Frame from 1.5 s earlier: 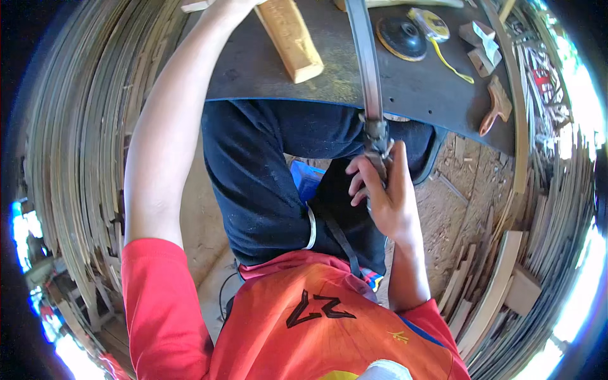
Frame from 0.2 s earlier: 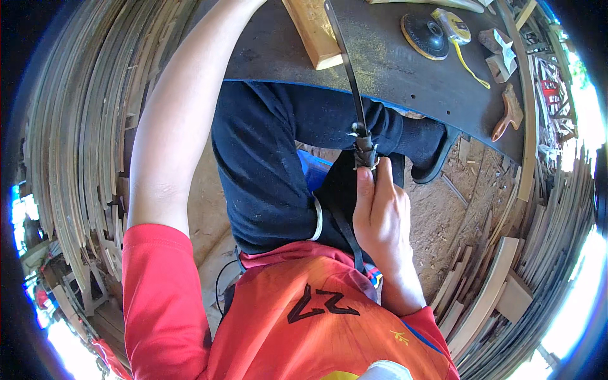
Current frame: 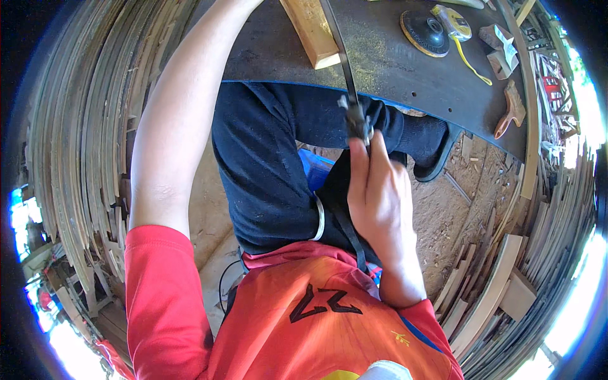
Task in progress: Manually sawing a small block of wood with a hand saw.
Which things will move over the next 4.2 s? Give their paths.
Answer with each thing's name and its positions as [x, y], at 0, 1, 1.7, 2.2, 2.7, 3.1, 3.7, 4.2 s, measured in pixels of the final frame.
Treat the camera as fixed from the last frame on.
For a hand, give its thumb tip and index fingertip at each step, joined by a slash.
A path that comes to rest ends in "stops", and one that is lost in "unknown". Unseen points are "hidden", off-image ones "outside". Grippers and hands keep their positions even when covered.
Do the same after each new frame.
narrow hand saw with black wrapped handle: [349, 81] [364, 85] [336, 37] [331, 75] [353, 134] [357, 124] [390, 184] [403, 154]
yellowish curved wood block: [310, 24] [320, 15] [311, 23] [302, 33] [302, 35] [308, 38] [320, 27] outside
left hand: outside outside outside outside outside outside outside [325, 63]/[317, 69]
right hand: [351, 144]/[364, 152] [359, 140]/[360, 141] [337, 89]/[357, 98] [330, 124]/[345, 139] [355, 193]/[367, 187] [358, 185]/[369, 174] [394, 228]/[399, 223] [402, 204]/[409, 204]

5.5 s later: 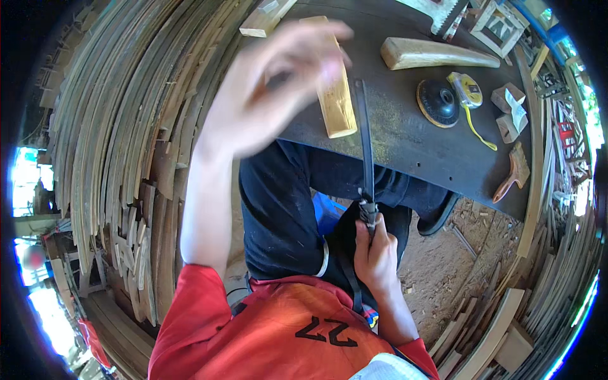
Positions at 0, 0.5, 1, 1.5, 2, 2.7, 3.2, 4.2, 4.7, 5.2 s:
narrow hand saw with black wrapped handle: [368, 171] [360, 163] [360, 161] [355, 143] [420, 217] [419, 203] [402, 197] [368, 149] [364, 129] [367, 138]
yellowish curved wood block: [333, 90] [330, 80] [335, 86] [331, 81] [320, 76] [343, 83] [331, 84] [335, 85] [338, 90] [345, 95]
left hand: [341, 70]/[340, 57] [342, 8]/[314, 16] [335, 1]/[318, 15] outside/[314, 11] outside/[298, 5] [326, 136]/[327, 102] [316, 135]/[305, 91] [338, 137]/[328, 90] [341, 132]/[330, 97] [345, 139]/[337, 107]
right hand: [357, 225]/[364, 226] [350, 219]/[361, 222] [350, 215]/[358, 220] [350, 202]/[362, 206] [401, 267]/[407, 271] [404, 248]/[408, 253] [388, 237]/[397, 242] [369, 214]/[383, 213] [364, 192]/[384, 205] [361, 205]/[379, 215]

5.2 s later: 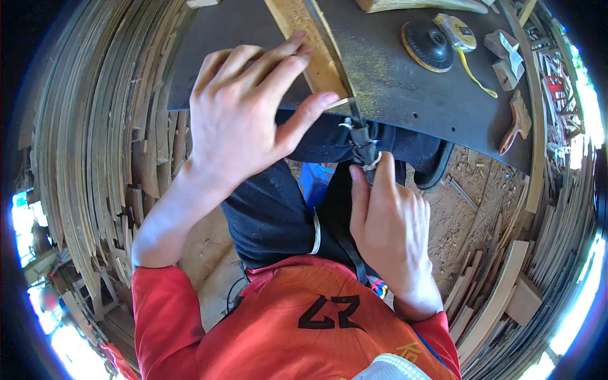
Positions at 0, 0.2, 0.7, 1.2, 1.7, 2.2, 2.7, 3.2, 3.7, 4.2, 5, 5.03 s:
narrow hand saw with black wrapped handle: [349, 90] [348, 98] [344, 99] [351, 98] [359, 118] [348, 134] [310, 103] [317, 94] [358, 93] [341, 129] [382, 133] [388, 139]
yellowish curved wood block: [312, 40] [321, 42] [314, 42] [314, 46] [322, 53] [312, 63] [282, 52] [304, 51] [328, 39] [278, 32] [333, 43] [339, 44]
left hand: [321, 94]/[304, 57] [291, 44]/[305, 10] outside outside outside outside outside outside outside outside outside outside
right hand: [353, 172]/[377, 180] [355, 171]/[379, 184] [357, 176]/[381, 191] [361, 178]/[384, 186] [356, 197]/[379, 205] [339, 208]/[362, 204] [318, 185]/[340, 191] [313, 173]/[337, 178] [356, 168]/[374, 180] [346, 202]/[369, 215] [376, 211]/[386, 208] [377, 209]/[387, 207]

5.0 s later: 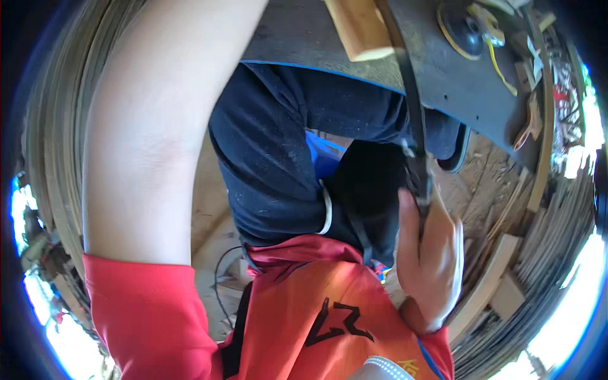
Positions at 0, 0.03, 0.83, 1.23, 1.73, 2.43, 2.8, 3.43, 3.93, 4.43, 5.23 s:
narrow hand saw with black wrapped handle: [415, 112] [421, 119] [422, 94] [413, 91] [416, 97] [381, 110] [381, 119] [374, 53] [377, 27] [384, 80] [483, 149]
yellowish curved wood block: [355, 17] [362, 18] [368, 17] [362, 17] [358, 10] [328, 6] [326, 7] [342, 18] [354, 18] [345, 17] [349, 6]
right hand: [404, 193]/[412, 191] [405, 191]/[412, 190] [409, 175]/[418, 163] [401, 175]/[415, 178] [412, 172]/[419, 176] [375, 199]/[392, 196] [372, 211]/[390, 207] [366, 147]/[373, 145] [374, 114]/[385, 106] [372, 167]/[393, 171] [440, 208]/[439, 207]

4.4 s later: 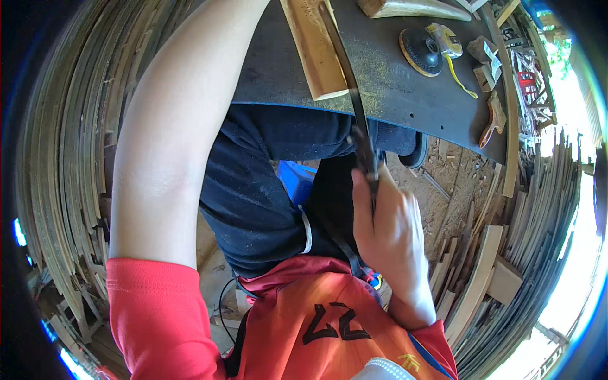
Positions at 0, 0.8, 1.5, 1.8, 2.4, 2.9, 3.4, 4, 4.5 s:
narrow hand saw with black wrapped handle: [358, 106] [449, 152] [433, 113] [411, 121] [409, 128] [410, 135] [414, 130] [404, 118] [443, 117]
yellowish curved wood block: [314, 42] [321, 34] [306, 14] [301, 18] [318, 20] [299, 2] outside outside outside
left hand: outside outside [279, 73]/[253, 63] [239, 67]/[239, 31] [250, 55]/[239, 23] [231, 28]/[215, 9] [243, 18]/[223, 10] unknown
right hand: [355, 184]/[373, 185] [417, 210]/[416, 210] [405, 177]/[406, 178] [393, 186]/[395, 188] [391, 187]/[395, 190] [394, 190]/[396, 191] [398, 184]/[399, 187] [396, 178]/[396, 175] [424, 176]/[421, 176]

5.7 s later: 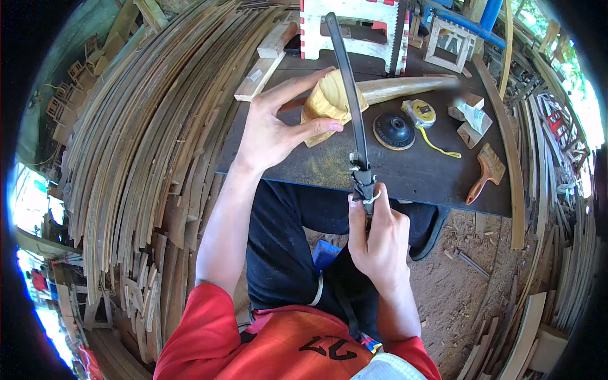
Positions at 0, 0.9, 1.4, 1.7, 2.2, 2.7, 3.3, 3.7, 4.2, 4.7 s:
narrow hand saw with black wrapped handle: [360, 139] [379, 171] [376, 169] [376, 168] [387, 177] [391, 178] [398, 181] [401, 183] [409, 184] [394, 185]
yellowish curved wood block: [326, 106] [353, 122] [355, 124] [354, 124] [359, 132] [359, 134] [359, 141] [362, 143] [363, 151] [351, 131]
left hand: [337, 130]/[327, 72] [357, 153]/[364, 98] [358, 156]/[365, 99] [356, 157]/[359, 98] [362, 162]/[370, 105] [365, 164]/[372, 108] [367, 167]/[377, 111] [368, 167]/[379, 113] [373, 177]/[389, 129] [363, 158]/[365, 103]
right hand: [352, 203]/[364, 194] [363, 230]/[374, 222] [362, 233]/[374, 222] [362, 235]/[376, 222] [369, 240]/[380, 232] [374, 241]/[383, 238] [380, 242]/[385, 239] [385, 244]/[389, 239] [389, 243]/[392, 241] [382, 247]/[386, 244]

